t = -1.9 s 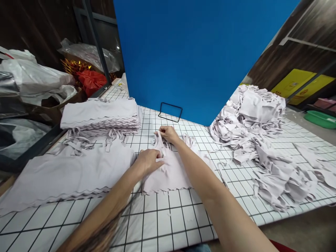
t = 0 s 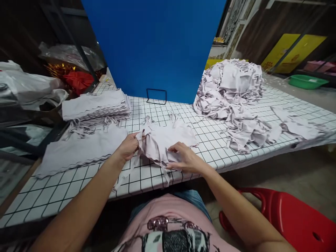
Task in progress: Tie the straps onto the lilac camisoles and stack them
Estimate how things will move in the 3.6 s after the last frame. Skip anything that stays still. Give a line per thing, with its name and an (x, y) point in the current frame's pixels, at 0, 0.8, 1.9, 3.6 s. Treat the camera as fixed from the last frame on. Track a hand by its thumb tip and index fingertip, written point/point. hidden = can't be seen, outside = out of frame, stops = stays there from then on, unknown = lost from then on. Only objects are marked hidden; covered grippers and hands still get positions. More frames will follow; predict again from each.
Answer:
lilac camisole: (155, 150) (153, 158) (159, 169) (160, 145)
left hand: (151, 136)/(149, 137) (137, 149)/(138, 147) (168, 154)/(167, 154) (129, 123)/(129, 124)
right hand: (169, 163)/(170, 151) (174, 149)/(174, 148) (170, 154)/(171, 152) (195, 141)/(198, 142)

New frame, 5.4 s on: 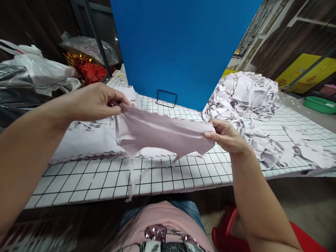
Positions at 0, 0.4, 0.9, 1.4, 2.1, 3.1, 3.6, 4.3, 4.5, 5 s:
lilac camisole: (164, 134) (164, 153) (162, 112) (171, 92) (175, 144) (172, 144) (171, 144) (176, 90) (172, 135) (171, 143)
left hand: (122, 106)/(126, 103) (188, 138)/(181, 137) (167, 57)/(166, 62) (118, 53)/(127, 72) (167, 152)/(167, 152) (152, 140)/(143, 141) (151, 142)/(145, 142) (148, 82)/(143, 85) (149, 125)/(146, 124) (147, 140)/(143, 136)
right hand: (205, 134)/(207, 132) (177, 119)/(171, 127) (181, 134)/(179, 134) (209, 107)/(209, 106) (202, 138)/(199, 138) (196, 161)/(200, 156) (202, 158)/(205, 164) (214, 98)/(216, 103) (198, 136)/(204, 138) (201, 149)/(203, 146)

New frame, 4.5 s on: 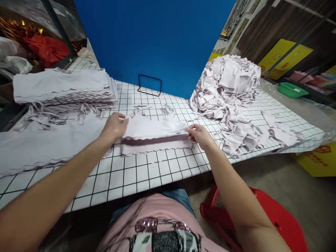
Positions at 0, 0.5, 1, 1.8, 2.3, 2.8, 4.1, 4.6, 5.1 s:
lilac camisole: (156, 128) (156, 137) (159, 136) (152, 130) (152, 134) (152, 132) (159, 137) stops
left hand: (128, 119)/(124, 118) (128, 136)/(123, 131) (140, 132)/(136, 122) (177, 133)/(178, 125) (172, 134)/(176, 119) (177, 134)/(177, 116) (171, 124)/(171, 120) (170, 119)/(170, 122) (167, 120)/(168, 123)
right hand: (184, 128)/(190, 129) (187, 141)/(190, 137) (185, 131)/(185, 127) (183, 108)/(183, 111) (170, 126)/(178, 131) (181, 134)/(183, 138) (174, 113)/(176, 119) (171, 114)/(174, 116) (168, 121)/(167, 120)

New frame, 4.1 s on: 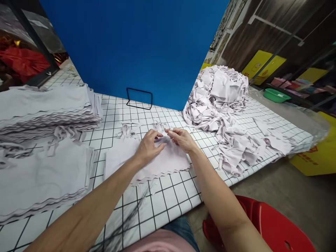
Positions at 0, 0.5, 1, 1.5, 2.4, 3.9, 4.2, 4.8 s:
left hand: (165, 144)/(164, 139) (163, 139)/(163, 142) (160, 140)/(161, 143) (161, 143)/(162, 145) (162, 147)/(158, 148) (165, 150)/(163, 150) (162, 149)/(159, 153) (163, 148)/(160, 153)
right hand: (168, 132)/(170, 138) (165, 133)/(168, 135) (162, 141)/(161, 140) (164, 142)/(165, 143) (163, 142)/(163, 143) (171, 146)/(169, 147) (164, 146)/(163, 147) (163, 146)/(163, 146)

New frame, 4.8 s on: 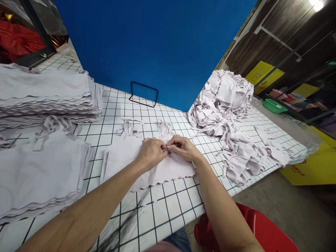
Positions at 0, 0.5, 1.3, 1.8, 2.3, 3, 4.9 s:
lilac camisole: (152, 168) (152, 168) (152, 167) (152, 165) (148, 158) (147, 160) hidden
left hand: (167, 150)/(164, 155) (169, 150)/(166, 154) (170, 149)/(168, 152) (171, 150)/(167, 152) (173, 151)/(172, 139) (141, 152)/(143, 145) (139, 157)/(143, 143)
right hand: (168, 148)/(167, 148) (169, 148)/(169, 149) (175, 140)/(175, 146) (178, 118)/(176, 119) (172, 125)/(171, 124) (140, 122)/(136, 124) unknown

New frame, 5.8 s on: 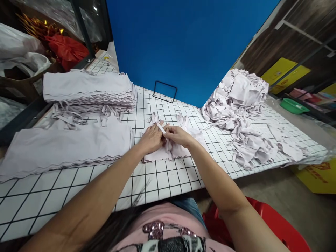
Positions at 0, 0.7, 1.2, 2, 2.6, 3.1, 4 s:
left hand: (164, 138)/(169, 125) (165, 138)/(167, 124) (165, 137)/(167, 124) (166, 137)/(168, 125) (163, 124)/(162, 123) (159, 127)/(161, 129) (162, 129)/(162, 131)
right hand: (163, 135)/(170, 136) (164, 139)/(168, 140) (163, 151)/(170, 152) (180, 145)/(178, 142) (161, 114)/(163, 118) (159, 123)/(154, 118) (164, 126)/(165, 128)

